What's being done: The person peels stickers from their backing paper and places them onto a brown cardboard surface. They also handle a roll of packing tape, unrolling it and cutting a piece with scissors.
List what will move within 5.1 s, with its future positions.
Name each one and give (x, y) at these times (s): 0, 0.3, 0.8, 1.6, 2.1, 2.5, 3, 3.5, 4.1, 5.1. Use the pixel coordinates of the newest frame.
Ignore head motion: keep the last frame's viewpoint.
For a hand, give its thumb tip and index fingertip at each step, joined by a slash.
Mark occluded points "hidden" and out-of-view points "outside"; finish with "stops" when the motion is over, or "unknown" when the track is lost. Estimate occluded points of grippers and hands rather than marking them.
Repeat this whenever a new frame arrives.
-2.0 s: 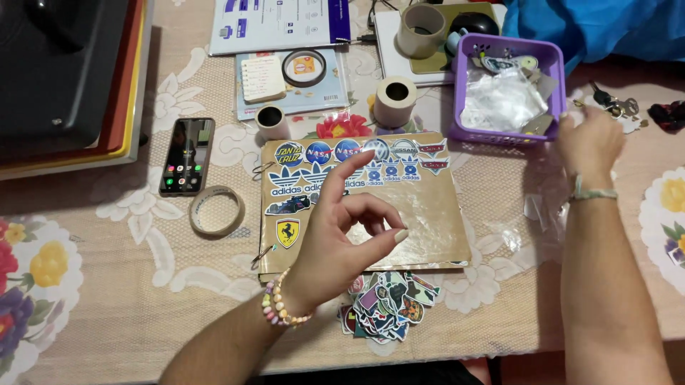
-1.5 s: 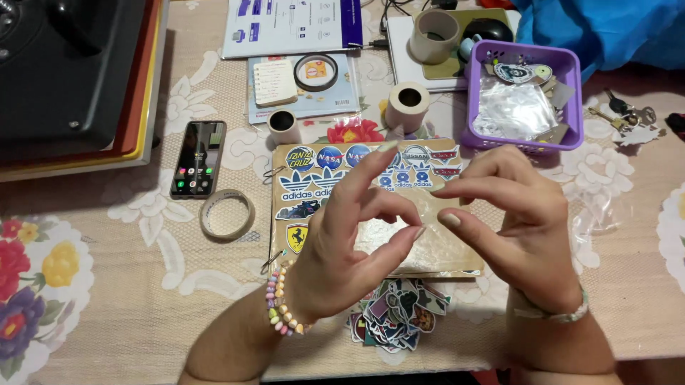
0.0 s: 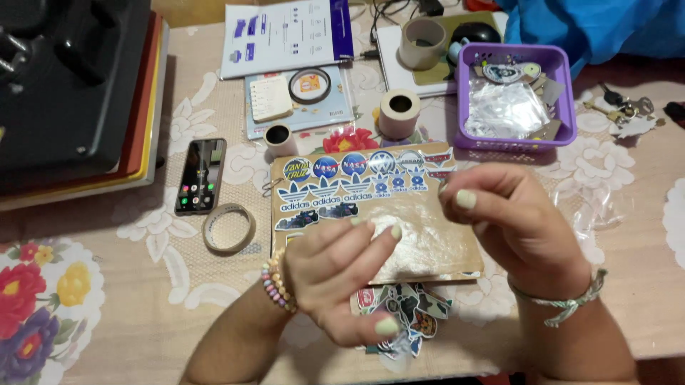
dark blue race car sticker: (296, 220) (296, 220) (296, 220) (296, 220) (296, 220) (296, 220) (296, 220) (296, 220) (300, 218) (316, 271)
left hand: (380, 319)/(387, 319) (388, 252)/(404, 375) (393, 346)/(404, 365) (383, 312)/(402, 358) (389, 263)/(360, 212) (396, 266)/(374, 190) (395, 274)/(391, 211) (276, 226)/(268, 191) (292, 226)/(288, 182) (302, 323)/(303, 322)
right hand: (458, 201)/(446, 198) (417, 243)/(413, 241) (411, 250)/(406, 249) (401, 254)/(398, 257) (397, 267)/(398, 263) (409, 271)/(406, 260) (418, 275)/(417, 273) (395, 252)/(396, 236) (356, 243)/(346, 219) (342, 281)/(336, 279)

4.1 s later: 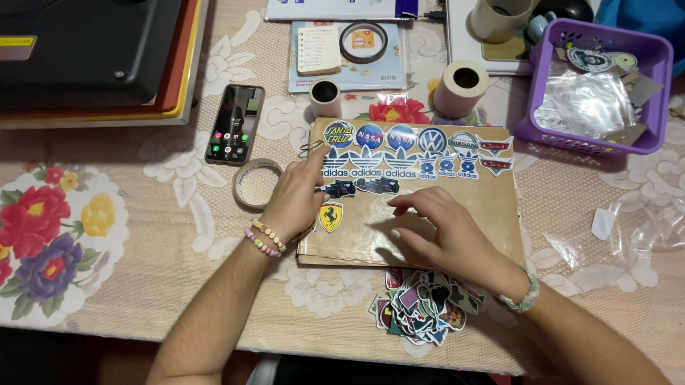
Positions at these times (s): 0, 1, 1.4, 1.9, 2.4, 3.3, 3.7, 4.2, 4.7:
dark blue race car sticker: (336, 190) (365, 257) (353, 264) (328, 185) (339, 208) (328, 194) (332, 190) stops
dark blue race car sticker: (377, 185) (377, 185) (377, 185) (396, 202) hidden hidden hidden hidden hidden
left hand: (324, 197)/(327, 149) (342, 309)/(348, 311) (337, 296)/(337, 294) (311, 190)/(297, 136) (324, 212)/(316, 155) (301, 199)/(277, 155) (323, 218)/(299, 160) stops
right hand: (398, 229)/(392, 201) (388, 270)/(383, 268) (381, 278)/(364, 269) (391, 233)/(390, 202) (357, 216)/(355, 208) (351, 194)/(349, 185) (355, 189)/(353, 182) (354, 187)/(352, 179) (352, 183)/(351, 177)

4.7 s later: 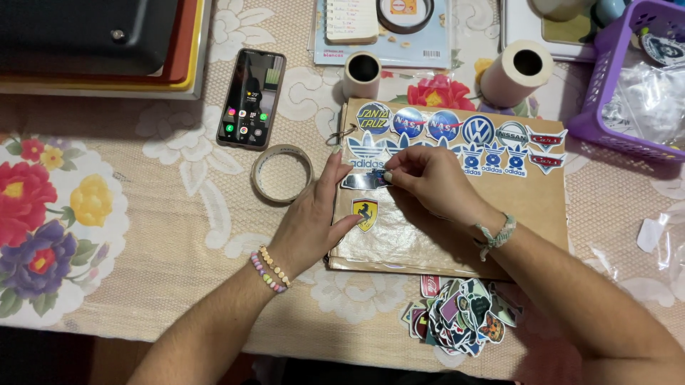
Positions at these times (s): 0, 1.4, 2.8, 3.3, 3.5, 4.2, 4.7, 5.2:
dark blue race car sticker: hidden (496, 233) (496, 233) (496, 233) (496, 233) (496, 233) (483, 222) (458, 213)
left hand: (359, 217)/(337, 151) (473, 303)/(495, 239) outside/(579, 368) (546, 343)/(569, 268) (549, 348)/(561, 254) (577, 363)/(567, 246) (480, 233)/(481, 220) (448, 219)/(452, 200)
right hand: (391, 177)/(389, 169) (509, 239)/(497, 223) (544, 320)/(531, 318) (565, 348)/(558, 337) (571, 358)/(575, 346) (616, 362)/(617, 373) (600, 331)/(589, 306) (522, 236)/(529, 217)

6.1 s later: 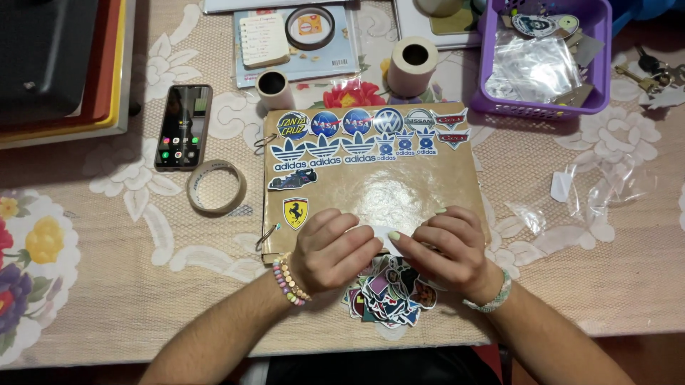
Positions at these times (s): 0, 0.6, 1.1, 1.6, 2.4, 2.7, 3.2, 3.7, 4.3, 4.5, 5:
dark blue race car sticker: (385, 238) (359, 250) (339, 179) (338, 178) (338, 177) (337, 178) (333, 178) (340, 175) stops
brown packing tape roll: (216, 187) (216, 187) (216, 187) (216, 187) (216, 187) (216, 187) (216, 187) (216, 188) (229, 180) (336, 146) (400, 167)
left hand: (378, 245)/(378, 243) (352, 256)/(343, 245) (340, 232)/(317, 190) (347, 231)/(317, 188) (351, 231)/(320, 186) (350, 231)/(321, 187) (251, 167)/(247, 138) (189, 193)/(189, 176) (246, 202)/(243, 197) (331, 190)/(333, 186) (335, 169)/(346, 147)
right hand: (400, 243)/(396, 237) (378, 255)/(373, 244) (354, 175)/(350, 162) (352, 172)/(348, 160) (353, 173)/(348, 161) (352, 173)/(349, 163) (352, 183)/(348, 184) (647, 81)/(587, 88) (422, 211)/(414, 193) (367, 247)/(361, 182) (373, 222)/(384, 210)

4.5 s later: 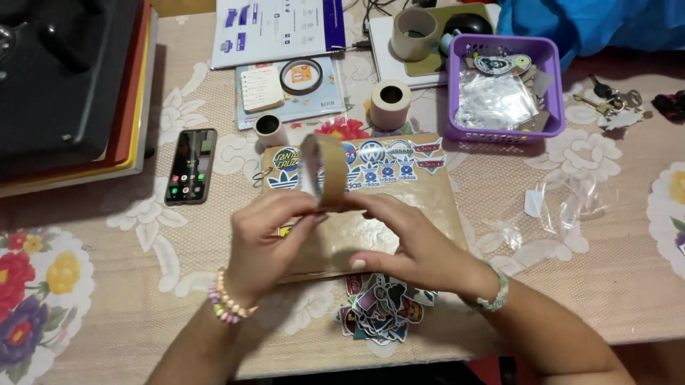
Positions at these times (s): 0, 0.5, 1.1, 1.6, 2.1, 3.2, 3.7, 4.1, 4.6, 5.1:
brown packing tape roll: (323, 172) (374, 186) (344, 224) (338, 211) (329, 206) (337, 210) (348, 201) (346, 209) (350, 217) (360, 208)
left hand: (318, 209)/(320, 205) (317, 188)/(324, 170) (323, 195)/(332, 179) (312, 192)/(321, 177) (293, 186)/(299, 167) (309, 180)/(320, 168) (337, 197)/(344, 164) (315, 191)/(332, 172) (313, 201)/(335, 177) (364, 258)/(345, 258)
right hand: (349, 255)/(343, 201) (351, 232)/(360, 221) (346, 276)/(344, 266) (355, 258)/(350, 239) (357, 245)/(368, 202) (348, 237)/(368, 225) (362, 222)/(363, 222) (357, 227)/(367, 222) (360, 229)/(371, 224) (410, 237)/(399, 205)

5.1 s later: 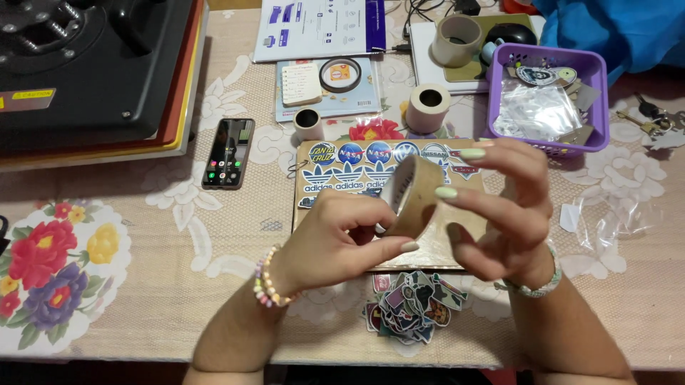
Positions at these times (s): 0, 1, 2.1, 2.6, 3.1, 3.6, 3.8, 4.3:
brown packing tape roll: (410, 197) (396, 182) (428, 171) (422, 175) (426, 162) (419, 168) (416, 169) (407, 168)
left hand: (412, 245)/(391, 244) (404, 223)/(403, 218) (368, 184)/(360, 139) (372, 179)/(368, 174) (360, 169)/(361, 171) (369, 163)/(380, 137) (370, 165)/(373, 154) (363, 156)/(358, 157)
right hand: (457, 229)/(450, 196) (453, 206)/(461, 203) (410, 225)/(415, 209) (404, 226)/(406, 213) (407, 206)/(418, 181) (397, 212)/(408, 197) (395, 215)/(406, 203) (387, 216)/(397, 198)

